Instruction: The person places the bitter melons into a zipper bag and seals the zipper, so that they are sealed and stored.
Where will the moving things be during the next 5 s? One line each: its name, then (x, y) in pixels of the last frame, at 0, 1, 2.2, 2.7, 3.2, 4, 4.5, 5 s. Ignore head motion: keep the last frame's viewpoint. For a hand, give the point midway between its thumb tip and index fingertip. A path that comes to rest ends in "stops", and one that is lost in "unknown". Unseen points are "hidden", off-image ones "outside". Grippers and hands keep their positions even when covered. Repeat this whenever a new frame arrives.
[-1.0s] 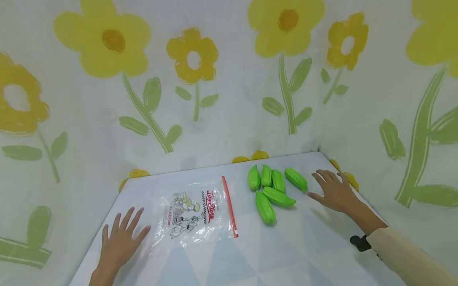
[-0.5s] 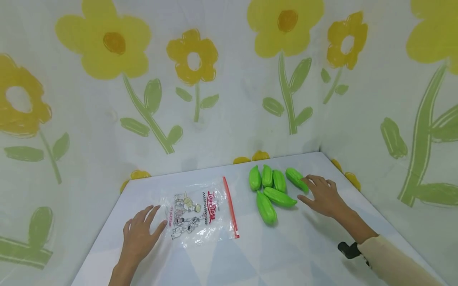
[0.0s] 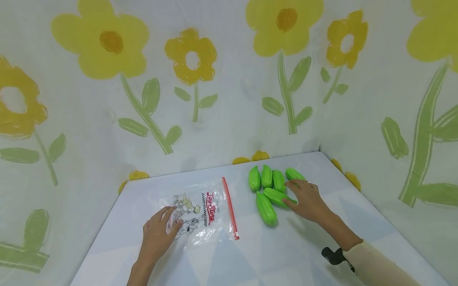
left hand: (176, 215) (201, 209) (221, 206) (222, 209) (223, 208) (225, 206) (223, 206) (214, 202)
right hand: (282, 193) (247, 200) (231, 205) (231, 205) (226, 207) stops

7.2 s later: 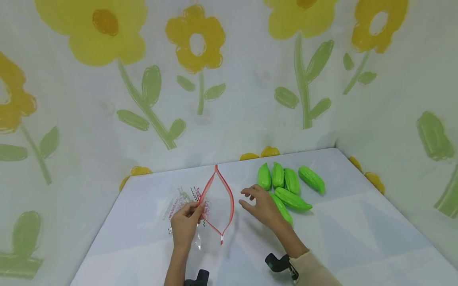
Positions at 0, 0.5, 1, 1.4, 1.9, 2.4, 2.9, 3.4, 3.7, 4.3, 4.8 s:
clear printed bag with red zipper: (200, 208) (200, 197) (199, 197) (199, 201) (199, 202) (199, 202) (197, 201) stops
green bitter melon: (283, 211) (283, 211) (283, 211) (283, 211) (279, 212) (276, 210) (273, 202) (262, 185) (246, 179) (221, 177) (217, 180)
left hand: (200, 205) (200, 192) stops
right hand: (238, 200) (249, 191) (266, 182) (273, 187) (271, 201) (269, 204) (271, 191) (262, 177) (249, 172) (224, 169) (218, 175)

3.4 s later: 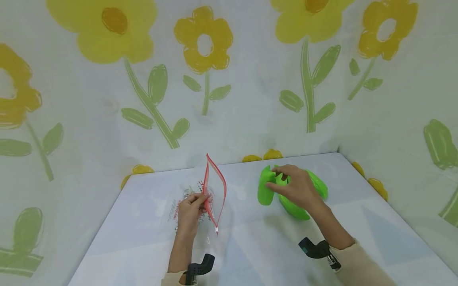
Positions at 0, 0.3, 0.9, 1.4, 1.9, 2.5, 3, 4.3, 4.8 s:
green bitter melon: (266, 188) (250, 181) (226, 178) (221, 181) (223, 187) (220, 198) (222, 204) stops
right hand: (267, 180) (254, 174) (230, 170) (222, 176) (224, 180) (222, 193) (233, 196) (298, 213) (299, 210)

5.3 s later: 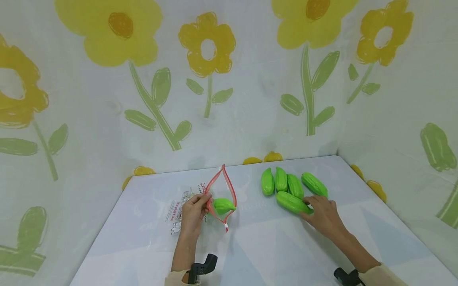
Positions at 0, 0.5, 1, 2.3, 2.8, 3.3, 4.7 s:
green bitter melon: (223, 206) (223, 206) (222, 205) (222, 206) (218, 210) stops
green bitter melon: (293, 203) (293, 203) (287, 194) (244, 197) (234, 200) (228, 198) (223, 199)
right hand: (301, 208) (301, 207) (296, 200) (251, 200) (240, 202) (231, 201) (243, 195)

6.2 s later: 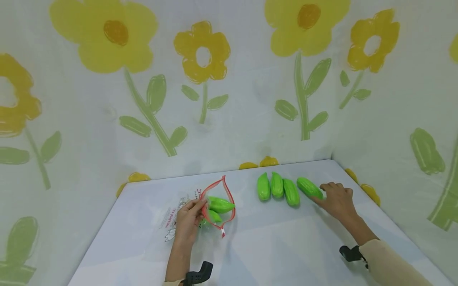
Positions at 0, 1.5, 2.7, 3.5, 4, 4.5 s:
green bitter melon: (220, 205) (221, 205) (220, 205) (216, 209) (212, 210) hidden
green bitter melon: (310, 189) (312, 190) (257, 194) (240, 207) (232, 208) (224, 208)
right hand: (315, 194) (322, 195) (268, 199) (248, 208) (239, 208) (231, 208)

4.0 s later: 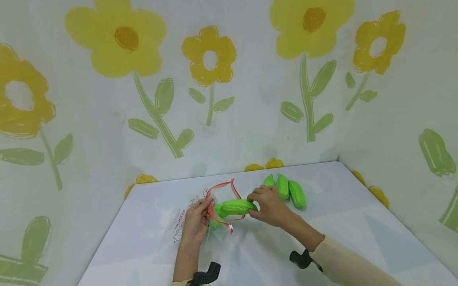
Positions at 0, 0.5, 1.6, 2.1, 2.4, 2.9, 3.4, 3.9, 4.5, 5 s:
green bitter melon: (238, 207) (231, 208) (229, 211) stops
green bitter melon: (297, 195) (297, 195) (297, 195) (295, 192) (295, 191) (296, 192) (297, 193) (302, 192) (298, 189) (275, 197)
right hand: (246, 208) (238, 208) (246, 203) (279, 197) (290, 196) (296, 199) (301, 200) (307, 198) (303, 196) (284, 203)

